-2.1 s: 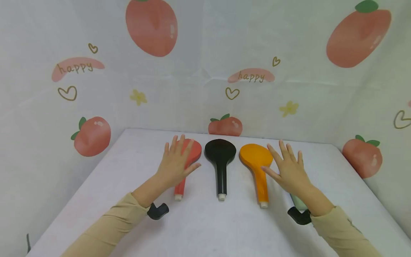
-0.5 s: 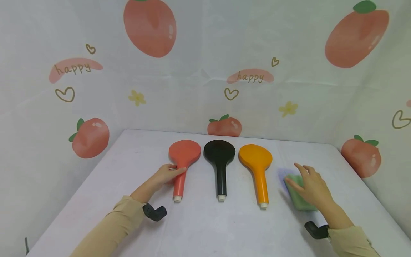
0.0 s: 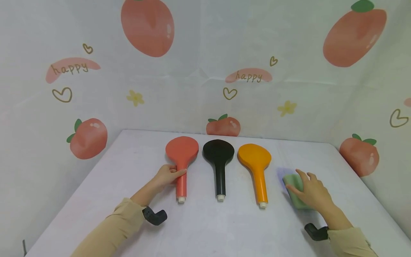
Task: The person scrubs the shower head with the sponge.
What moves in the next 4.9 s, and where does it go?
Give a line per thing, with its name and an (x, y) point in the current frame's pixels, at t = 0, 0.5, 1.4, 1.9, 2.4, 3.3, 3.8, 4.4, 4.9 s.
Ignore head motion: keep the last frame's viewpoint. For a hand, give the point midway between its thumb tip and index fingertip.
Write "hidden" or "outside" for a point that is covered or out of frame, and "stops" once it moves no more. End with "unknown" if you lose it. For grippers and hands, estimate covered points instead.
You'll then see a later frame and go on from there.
red shower head: (182, 160) (187, 154) (209, 158) (217, 165) (218, 165) (214, 164) (214, 164) (217, 166) (218, 166)
green sponge: (297, 193) (294, 191) (271, 160) (240, 160) (236, 160) (230, 161) (226, 163) (228, 153) (242, 140)
left hand: (179, 171) (185, 170) (206, 183) (215, 190) (217, 190) (214, 187) (214, 187) (214, 190) (216, 192)
right hand: (292, 180) (292, 184) (268, 159) (239, 164) (235, 166) (235, 173) (232, 176) (233, 166) (242, 152)

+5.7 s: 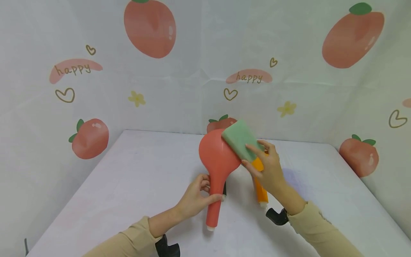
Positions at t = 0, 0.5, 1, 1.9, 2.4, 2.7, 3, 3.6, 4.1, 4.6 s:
green sponge: (243, 141) (246, 149) (233, 164) (236, 147) (226, 151) (239, 139) (221, 149) (218, 157) (227, 152) (225, 163)
right hand: (243, 155) (248, 164) (239, 178) (238, 160) (229, 162) (237, 150) (223, 160) (220, 171) (228, 167) (229, 177)

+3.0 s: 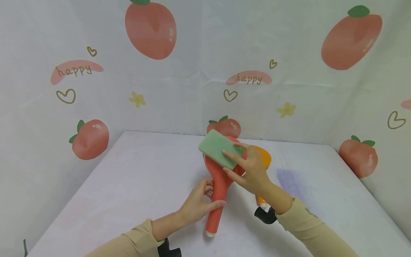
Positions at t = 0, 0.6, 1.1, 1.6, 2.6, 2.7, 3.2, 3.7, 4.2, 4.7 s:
red shower head: (223, 171) (223, 170) (221, 170) (218, 168) (215, 166) (216, 167) (216, 167) (219, 168) (218, 165) (215, 160)
green sponge: (221, 150) (218, 158) (227, 153) (225, 163) (230, 164) (235, 159) (229, 168) (244, 151) (244, 145) (241, 157)
left hand: (219, 196) (219, 194) (218, 194) (216, 190) (215, 186) (215, 187) (216, 188) (218, 191) (217, 191) (215, 188)
right hand: (223, 161) (220, 171) (228, 168) (229, 177) (235, 178) (238, 173) (234, 181) (246, 166) (249, 160) (246, 172)

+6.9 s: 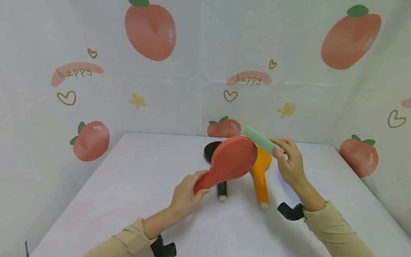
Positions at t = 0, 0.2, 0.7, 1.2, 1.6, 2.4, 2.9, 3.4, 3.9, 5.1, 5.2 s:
red shower head: (227, 166) (229, 167) (227, 168) (227, 170) (227, 173) (234, 166) (227, 160) (214, 154) (219, 157) (224, 172) (224, 172)
green sponge: (261, 141) (255, 140) (254, 141) (249, 145) (231, 157) (219, 167) (219, 167) (235, 157) (243, 153) (219, 161) (219, 161)
left hand: (207, 183) (208, 183) (207, 182) (207, 183) (209, 183) (209, 185) (210, 182) (205, 176) (215, 183) (221, 193) (220, 193)
right hand: (271, 145) (266, 145) (260, 148) (252, 154) (233, 169) (219, 182) (219, 183) (237, 174) (240, 171) (221, 177) (221, 178)

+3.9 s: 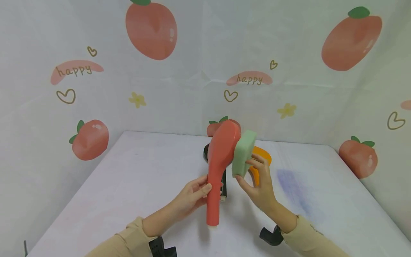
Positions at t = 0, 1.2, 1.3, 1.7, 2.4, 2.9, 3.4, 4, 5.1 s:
red shower head: (220, 157) (224, 173) (224, 173) (224, 174) (224, 175) (225, 174) (224, 172) (223, 173) (220, 169)
green sponge: (243, 153) (219, 161) (219, 161) (226, 157) (229, 155) (234, 154) (236, 155) (243, 152) (246, 154)
left hand: (215, 183) (220, 193) (220, 193) (220, 194) (220, 196) (220, 195) (220, 194) (218, 194) (217, 190)
right hand: (240, 171) (221, 177) (221, 178) (226, 173) (228, 171) (235, 168) (237, 170) (244, 166) (246, 168)

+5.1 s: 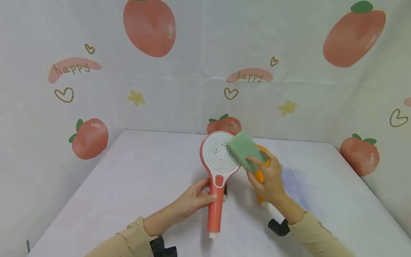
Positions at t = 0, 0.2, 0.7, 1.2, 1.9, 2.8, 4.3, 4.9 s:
red shower head: (220, 168) (218, 165) (215, 166) (214, 165) (213, 164) (205, 160) stops
green sponge: (247, 152) (244, 156) (233, 171) (233, 172) (231, 171) (228, 193) (222, 198) (219, 210)
left hand: (217, 189) (217, 188) (216, 185) (214, 180) (204, 166) (198, 163) (195, 161) (195, 161)
right hand: (246, 167) (244, 171) (236, 188) (235, 189) (234, 188) (235, 206) (230, 211) (230, 219)

